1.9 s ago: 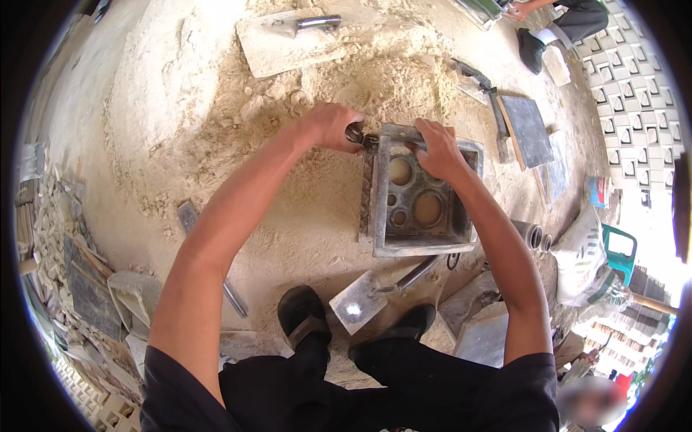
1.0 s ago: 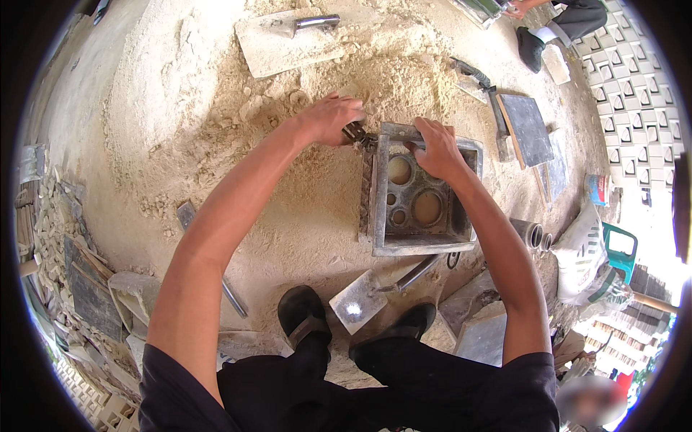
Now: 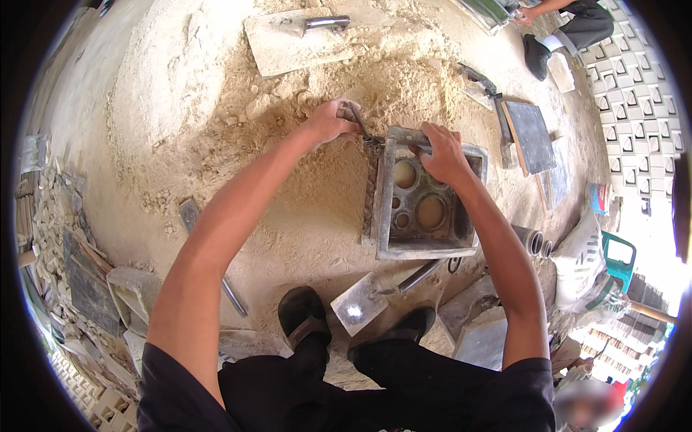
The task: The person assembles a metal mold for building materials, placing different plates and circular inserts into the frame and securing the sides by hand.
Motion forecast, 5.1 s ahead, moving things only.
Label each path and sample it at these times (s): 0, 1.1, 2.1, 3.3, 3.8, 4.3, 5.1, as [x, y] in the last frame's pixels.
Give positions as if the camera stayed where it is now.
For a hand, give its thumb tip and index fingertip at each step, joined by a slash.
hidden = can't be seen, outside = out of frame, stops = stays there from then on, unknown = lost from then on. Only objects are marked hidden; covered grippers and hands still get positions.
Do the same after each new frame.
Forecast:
metal loop-handled clamp screw: [359, 122] [377, 119] [378, 121] [383, 117] [383, 117] [383, 117] [361, 117]
left hand: [361, 125]/[363, 115] [379, 110]/[371, 108] [370, 120]/[378, 103] [378, 188]/[364, 157] [380, 175]/[365, 154] [380, 165]/[370, 158] [380, 105]/[365, 106]
right hand: [417, 149]/[424, 136] [417, 149]/[423, 134] [416, 147]/[421, 134] [462, 200]/[477, 165] [453, 160]/[460, 125] [432, 155]/[439, 139] [444, 169]/[462, 137]

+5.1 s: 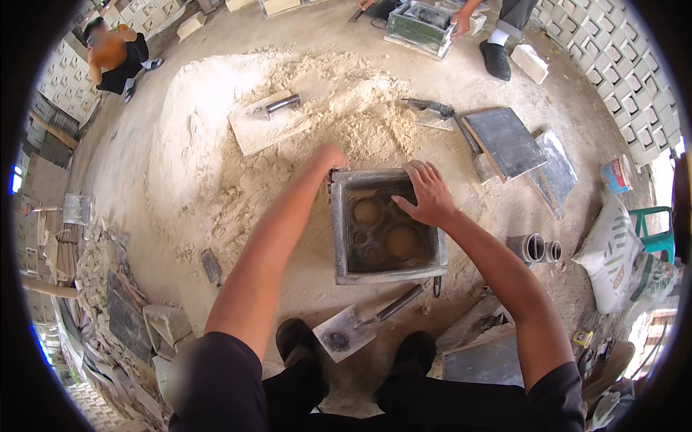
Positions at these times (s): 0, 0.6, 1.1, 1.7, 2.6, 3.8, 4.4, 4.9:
metal loop-handled clamp screw: [333, 173] [334, 170] [347, 167] [347, 174] [355, 174] [342, 174] stops
left hand: [348, 159]/[338, 163] [339, 155]/[337, 164] [342, 153]/[352, 159] [364, 152]/[356, 162] [364, 156]/[367, 156] [350, 146]/[343, 156] [352, 145]/[358, 166] [354, 143]/[353, 163]
right hand: [399, 198]/[409, 165] [401, 196]/[409, 164] [405, 195]/[412, 164] [409, 194]/[413, 164] [412, 193]/[414, 164] [415, 201]/[415, 167] [416, 199]/[417, 167] unknown

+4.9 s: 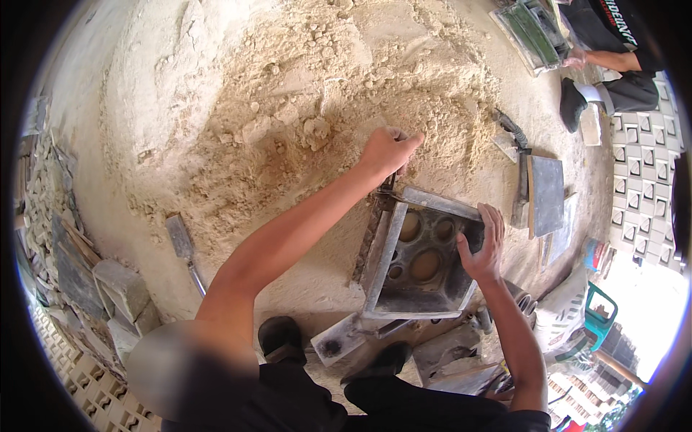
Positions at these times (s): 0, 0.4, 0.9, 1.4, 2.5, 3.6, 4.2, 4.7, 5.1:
left hand: [423, 131]/[408, 152] [426, 149]/[414, 155] [396, 144]/[409, 153] [411, 135]/[406, 153] [411, 127]/[410, 162] [396, 134]/[417, 155] [405, 159]/[395, 154] [397, 146]/[402, 152] [406, 148]/[405, 161]

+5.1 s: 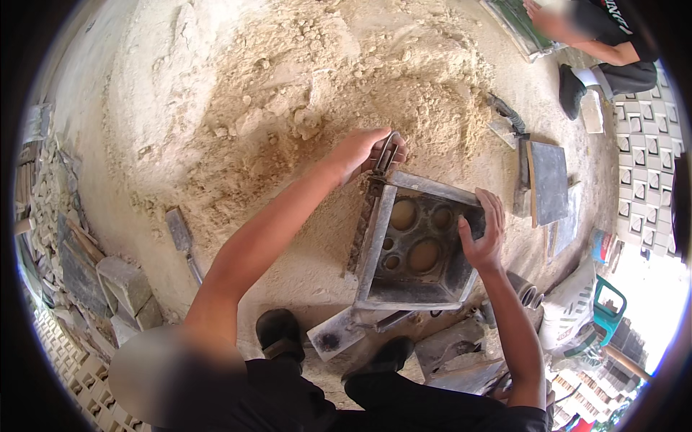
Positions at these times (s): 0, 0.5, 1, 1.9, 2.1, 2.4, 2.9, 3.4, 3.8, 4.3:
left hand: [397, 134]/[397, 147] [404, 146]/[383, 132] [363, 174]/[365, 178] [374, 183]/[379, 187] [373, 182]/[380, 187] [374, 182]/[379, 185] [372, 182]/[377, 183] stops

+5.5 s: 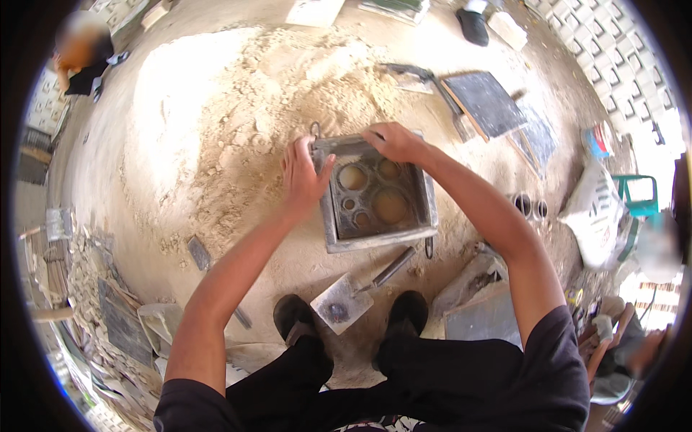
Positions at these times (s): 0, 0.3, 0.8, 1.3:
left hand: [333, 157]/[312, 140] [400, 203]/[394, 147] [403, 237]/[427, 201] [404, 236]/[427, 201]
right hand: [363, 135]/[367, 131] [431, 155]/[433, 148] [415, 246]/[414, 250] [416, 238]/[414, 244]

